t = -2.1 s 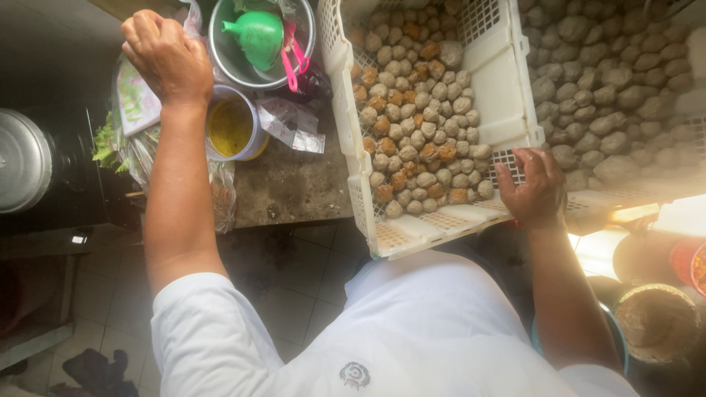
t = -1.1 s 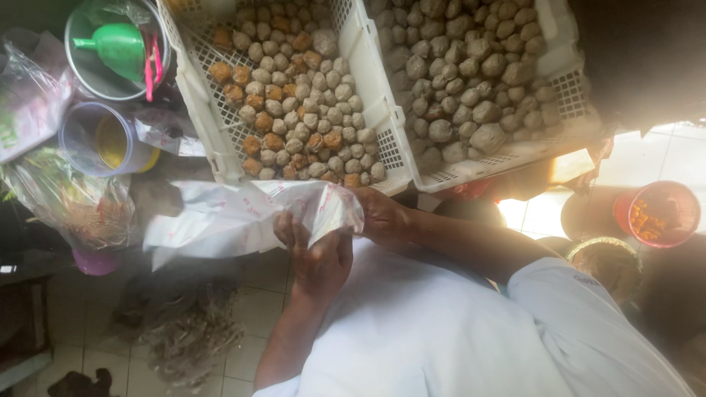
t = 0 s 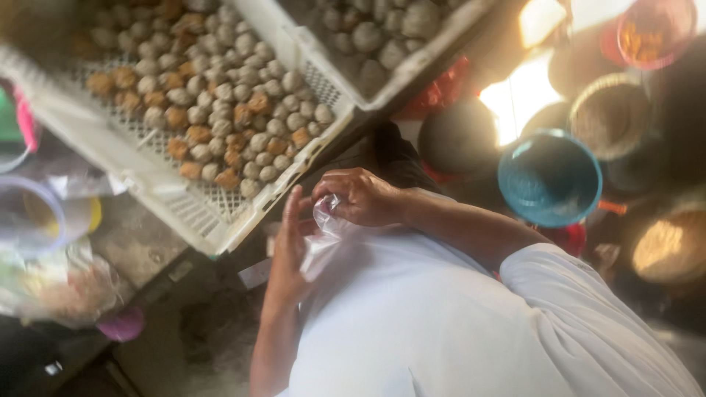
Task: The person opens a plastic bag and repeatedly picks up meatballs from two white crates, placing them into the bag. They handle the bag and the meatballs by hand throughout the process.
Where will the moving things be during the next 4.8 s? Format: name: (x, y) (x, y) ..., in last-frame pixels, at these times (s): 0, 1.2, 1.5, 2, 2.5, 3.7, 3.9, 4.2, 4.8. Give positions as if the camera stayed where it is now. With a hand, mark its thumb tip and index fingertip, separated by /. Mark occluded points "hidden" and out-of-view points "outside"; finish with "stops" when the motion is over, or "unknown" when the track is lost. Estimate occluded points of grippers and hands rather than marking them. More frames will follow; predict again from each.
clear plastic bag: (324, 229) (259, 235) (217, 273) (201, 297) (202, 306) (199, 318) (202, 316) (197, 340) (188, 314)
left hand: (322, 263)/(301, 190) (187, 229)/(214, 226) (141, 253)/(170, 251) (228, 321)/(230, 281) (185, 311)/(199, 294) (119, 351)/(56, 380) (182, 325)/(166, 335) (217, 316)/(204, 311) (216, 377)/(219, 376)
right hand: (320, 211)/(318, 198) (284, 180)/(288, 199) (236, 230)/(206, 209) (200, 211)/(162, 241) (271, 320)/(241, 341) (206, 267)/(215, 268) (202, 274)/(208, 275) (224, 297)/(220, 287) (134, 232)/(137, 245)

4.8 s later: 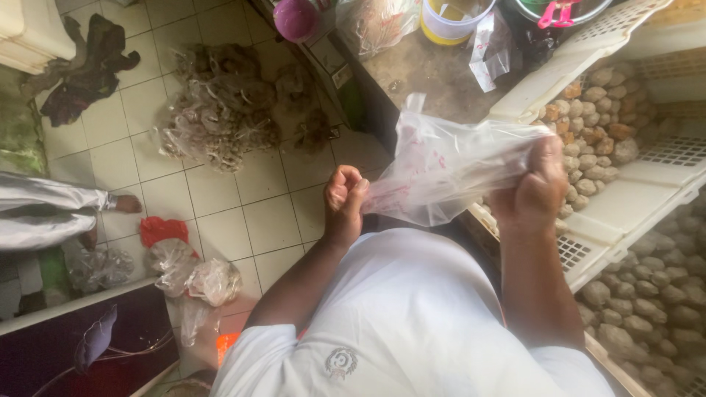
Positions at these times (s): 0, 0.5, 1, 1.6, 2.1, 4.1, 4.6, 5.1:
clear plastic bag: (441, 168) (412, 171) (439, 170) (478, 166) (482, 102) (477, 76) stops
left hand: (367, 180)/(362, 180) (376, 161)/(390, 142) (440, 251)/(488, 235) (476, 160)/(494, 133) (551, 151)/(552, 131) (560, 150)/(559, 137) stops
right hand: (541, 140)/(526, 139) (449, 174)/(460, 175) (470, 173)/(485, 170) (606, 298)/(622, 298) (632, 247)/(649, 237) unknown

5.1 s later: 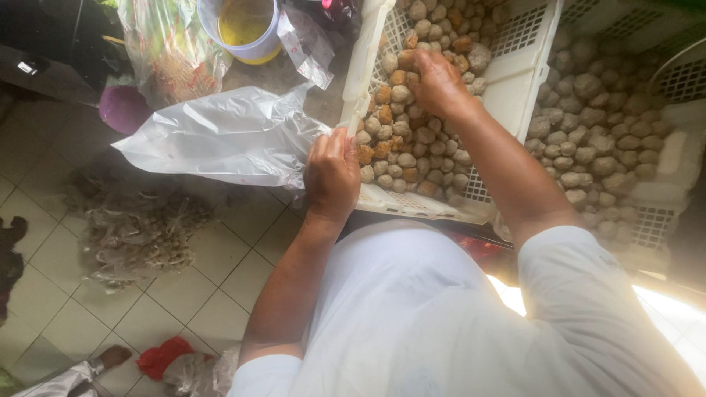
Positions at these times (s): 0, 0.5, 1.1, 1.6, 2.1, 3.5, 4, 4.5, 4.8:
clear plastic bag: (226, 137) (226, 144) (231, 132) (226, 132) (226, 135) (234, 129) (243, 138) (237, 147) (253, 162)
large grey meatball: (617, 215) (617, 215) (617, 215) (617, 215) (617, 215) (617, 215) (617, 215) (617, 215) (643, 206)
left hand: (352, 138)/(345, 127) (351, 135)/(346, 123) (353, 135)/(348, 123) (351, 134)/(348, 126) (353, 135)/(349, 125) (361, 136)/(357, 124) (351, 139)/(351, 128) (333, 132)/(332, 118) (287, 174)/(284, 156)
right hand: (417, 87)/(412, 61) (394, 82)/(394, 37) outside (411, 37)/(414, 22) (417, 99)/(415, 93) (360, 133)/(365, 95) (415, 32)/outside (603, 199)/(610, 189) (574, 212)/(581, 203)

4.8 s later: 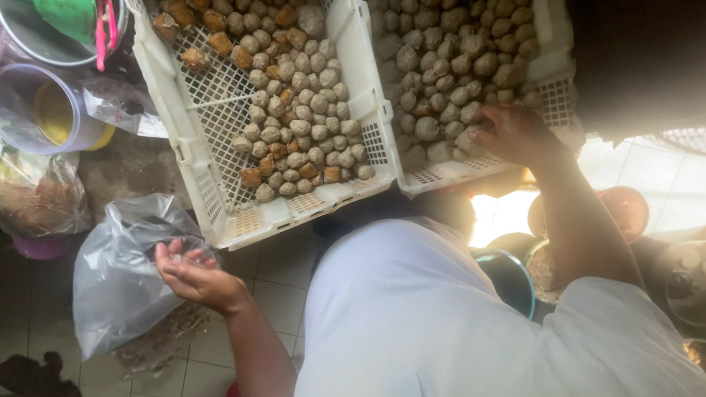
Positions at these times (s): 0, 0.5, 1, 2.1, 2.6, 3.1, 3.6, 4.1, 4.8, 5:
clear plastic bag: (130, 270) (271, 285) (281, 269) (271, 299) (285, 306) (362, 235) (343, 230) (358, 234) (344, 232) (348, 232)
large grey meatball: (472, 139) (497, 109) (543, 137) (392, 298) hidden hidden hidden hidden hidden hidden
left hand: (170, 261)/(166, 241) (331, 252)/(321, 244) (338, 261)/(324, 243) (367, 321)/(363, 290) (388, 342)/(385, 303) (358, 266)/(342, 233) (365, 265)/(352, 233) (362, 266)/(351, 234) (356, 265)/(348, 237) (355, 265)/(347, 239)
right hand: (473, 135)/(480, 121) (471, 151)/(466, 137) (522, 75)/(488, 91) (423, 213)/(394, 212) (325, 273)/(319, 267) (436, 150)/(428, 140) (417, 170)/(422, 156) (422, 154)/(412, 145) (458, 88)/(459, 88) (458, 40)/(460, 33)

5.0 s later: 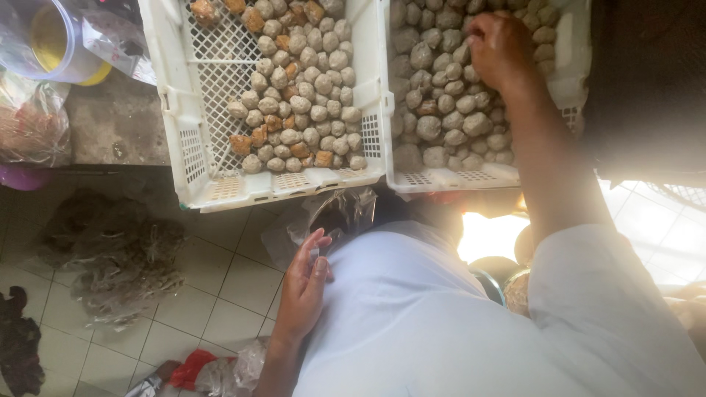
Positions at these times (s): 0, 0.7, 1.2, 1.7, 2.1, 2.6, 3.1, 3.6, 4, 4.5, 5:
clear plastic bag: (322, 224) (325, 222) (310, 235) (343, 234) (328, 225) (331, 228) (348, 224) (334, 214) (329, 209) (341, 215) (337, 234)
large grey meatball: hidden (444, 35) (372, 231) hidden hidden hidden hidden hidden hidden hidden hidden
left hand: (324, 260)/(321, 231) (320, 259)/(319, 233) (351, 291)/(323, 228) (315, 298)/(300, 242) (316, 289)/(299, 236) (336, 296)/(314, 232) (318, 307)/(304, 234) (288, 304)/(274, 239) (278, 291)/(267, 233) (294, 289)/(285, 228) (330, 313)/(322, 236)
right hand: (468, 39)/(472, 32) (434, 48)/(447, 28) (377, 234)/(359, 235) (422, 120)/(416, 111) (447, 49)/(459, 15) (422, 170)/(399, 152) (385, 227)/(367, 215) (401, 58)/(404, 28) (435, 50)/(436, 42) (402, 57)/(408, 44) (378, 215)/(361, 216)

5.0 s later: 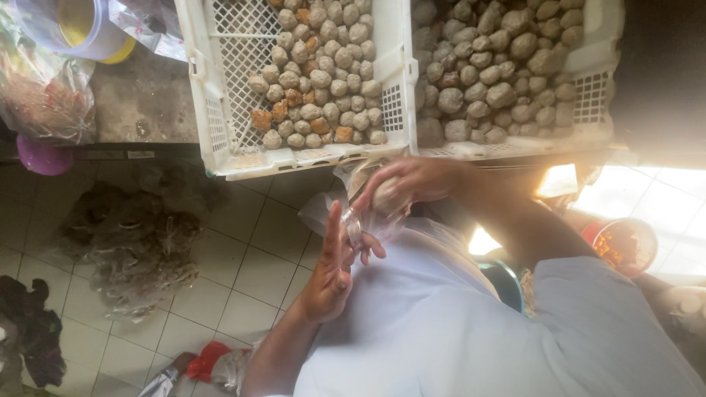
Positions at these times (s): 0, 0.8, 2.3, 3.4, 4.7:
clear plastic bag: (347, 201) (354, 187) (356, 182) stops
left hand: (341, 276)/(333, 204) (306, 269)/(299, 209) (304, 260)/(298, 202) (304, 263)/(299, 206) (303, 255)/(302, 198)
right hand: (388, 190)/(372, 193) (417, 43)/(414, 36) (444, 75)/(445, 55) (451, 31)/(453, 19) (425, 67)/(429, 56)

